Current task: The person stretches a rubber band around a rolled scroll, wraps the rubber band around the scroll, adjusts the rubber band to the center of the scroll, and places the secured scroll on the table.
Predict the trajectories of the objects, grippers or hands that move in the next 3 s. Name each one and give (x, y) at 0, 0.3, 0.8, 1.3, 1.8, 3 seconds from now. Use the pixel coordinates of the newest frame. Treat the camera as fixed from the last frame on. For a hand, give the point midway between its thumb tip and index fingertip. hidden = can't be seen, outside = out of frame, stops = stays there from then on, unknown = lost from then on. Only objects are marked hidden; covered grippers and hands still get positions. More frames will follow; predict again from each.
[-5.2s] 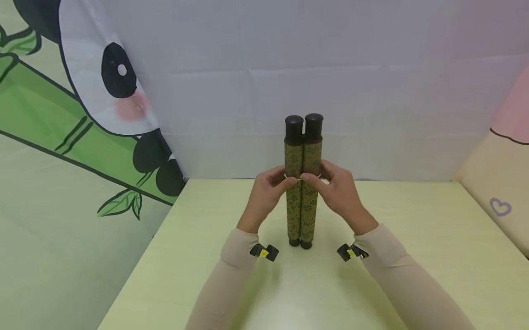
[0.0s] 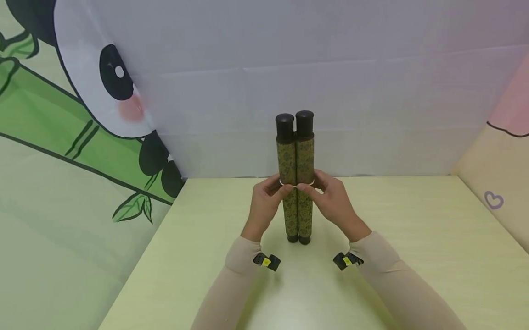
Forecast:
left hand: (284, 178) (283, 181) (281, 187) (281, 188) (275, 189) unknown
right hand: (291, 178) (289, 182) (288, 187) (287, 189) (285, 193) unknown

